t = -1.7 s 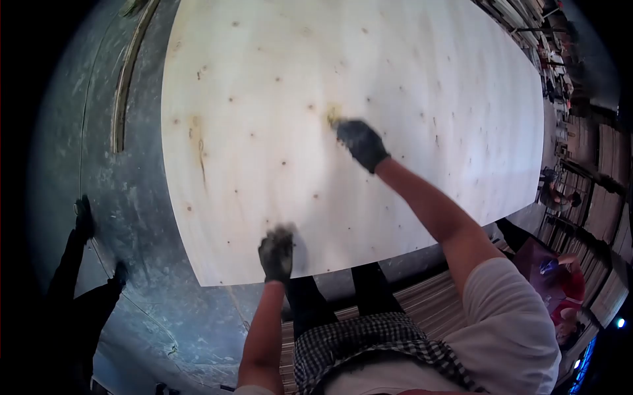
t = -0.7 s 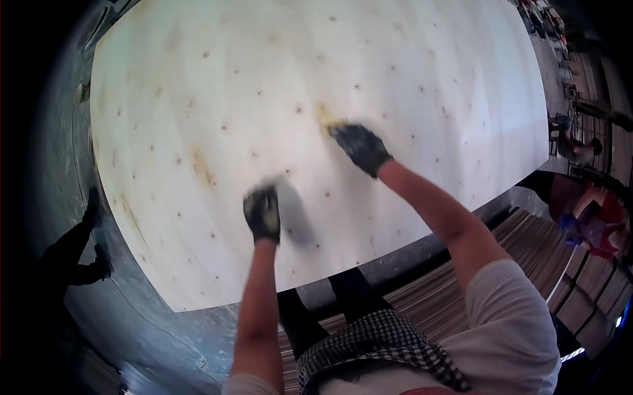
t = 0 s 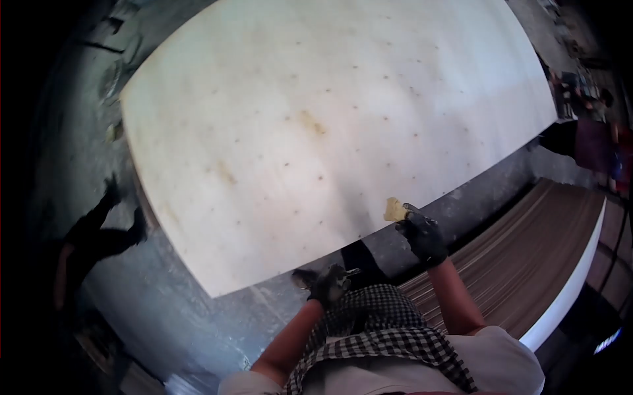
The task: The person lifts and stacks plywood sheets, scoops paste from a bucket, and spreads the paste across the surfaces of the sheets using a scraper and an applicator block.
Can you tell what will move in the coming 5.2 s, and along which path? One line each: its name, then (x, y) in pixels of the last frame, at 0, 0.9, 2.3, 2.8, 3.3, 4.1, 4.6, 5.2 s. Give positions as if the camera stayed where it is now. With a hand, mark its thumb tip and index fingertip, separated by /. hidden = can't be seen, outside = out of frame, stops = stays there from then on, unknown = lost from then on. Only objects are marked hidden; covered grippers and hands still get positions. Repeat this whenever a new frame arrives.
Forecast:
large pale plywood sheet: (341, 114) (341, 114) (185, 214) (241, 201) (268, 179) (310, 211) (338, 217) (338, 163)
applicator with yellow paste: (396, 210) outside (239, 357) (248, 327) (238, 284) (282, 324) (312, 362) (282, 385)
left hand: (346, 275)/(342, 275) outside (207, 287)/(211, 282) (216, 276)/(221, 273) (214, 279)/(222, 279) (224, 293)/(236, 287) (264, 312)/(265, 306) (195, 328)/(200, 329)
right hand: (400, 227)/(403, 215) outside (242, 367)/(239, 363) (253, 332)/(250, 328) (243, 290)/(242, 286) (286, 329)/(281, 325) (315, 368)/(311, 364) (287, 391)/(283, 386)

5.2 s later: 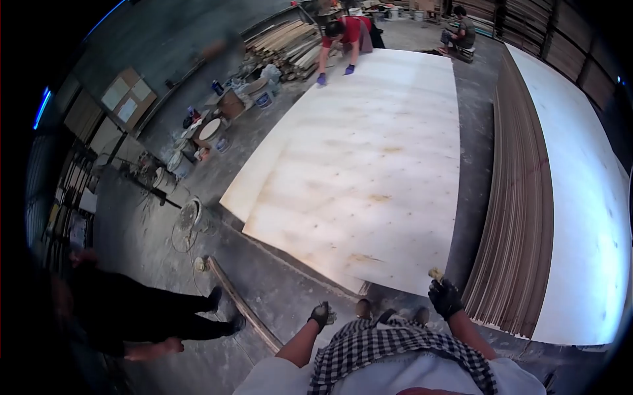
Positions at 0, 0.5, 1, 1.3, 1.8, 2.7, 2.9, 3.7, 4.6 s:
applicator with yellow paste: (435, 276) (422, 263) (418, 263) (412, 270) (403, 276) (394, 304) (401, 304) (409, 289) (414, 287)
thin metal scraper: hidden hidden (331, 316) (342, 304) (346, 305) (356, 306) hidden hidden hidden
left hand: (325, 301)/(331, 308) (305, 314)/(312, 320) (337, 312)/(350, 315) (353, 301)/(365, 306) (397, 316)/(399, 304) (379, 312)/(391, 295) (401, 319)/(401, 302) (343, 311)/(339, 309) (327, 311)/(332, 318)
right hand: (445, 279)/(438, 278) (424, 275)/(421, 266) (427, 276)/(421, 270) (417, 283)/(415, 275) (423, 281)/(414, 266) (410, 307)/(402, 294) (411, 306)/(400, 296) (413, 304)/(413, 295) (416, 303)/(415, 297)

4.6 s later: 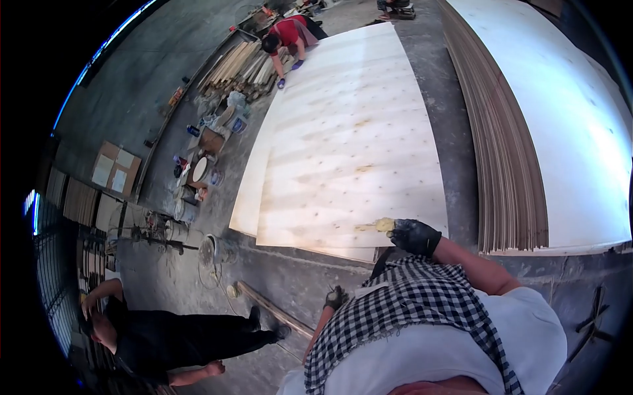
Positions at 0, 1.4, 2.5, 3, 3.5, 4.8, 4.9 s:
large pale plywood sheet: (348, 138) (348, 138) (348, 138) (348, 138) (348, 138) (365, 162) (361, 159)
applicator with yellow paste: (386, 225) (458, 224) (449, 162) (419, 106) (409, 127) hidden hidden
thin metal scraper: hidden (333, 292) (389, 203) (391, 142) (392, 142) hidden hidden
left hand: (338, 285)/(345, 290) (342, 293)/(347, 299) (386, 210)/(386, 208) (386, 143)/(385, 143) (384, 140)/(384, 142) (313, 236)/(319, 237) (308, 230)/(314, 231)
right hand: (395, 240)/(391, 235) (462, 223)/(457, 221) (451, 165)/(452, 163) (423, 105)/(422, 103) (413, 126)/(411, 125) (441, 217)/(436, 222) (442, 215)/(438, 220)

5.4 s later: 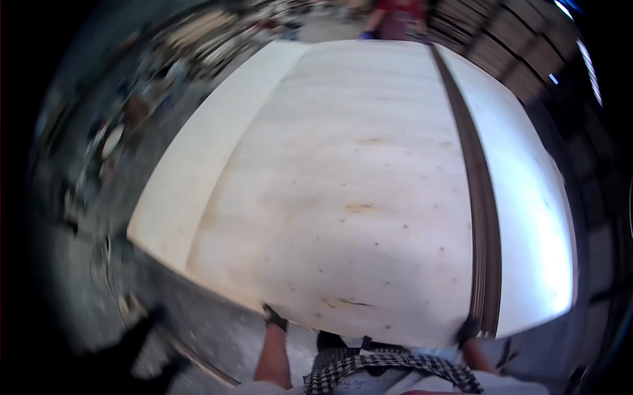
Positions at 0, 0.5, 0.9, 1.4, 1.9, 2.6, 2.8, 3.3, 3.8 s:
large pale plywood sheet: (351, 168) (400, 197) (391, 154) (486, 93) (525, 177) (532, 240) (530, 241) (529, 239) (533, 248)
applicator with yellow paste: hidden hidden hidden hidden (421, 287) (528, 335) (542, 303) (550, 299) (550, 304)
left hand: (262, 302)/(275, 293) (283, 312)/(296, 311) (316, 367)/(318, 347) unknown
right hand: (468, 314)/(468, 315) (500, 316)/(496, 315) (449, 315)/(446, 314) (421, 314)/(416, 312) (430, 300)/(424, 299) (527, 342)/(527, 337) (538, 312)/(540, 309) (548, 306)/(549, 303) (550, 311)/(549, 308)

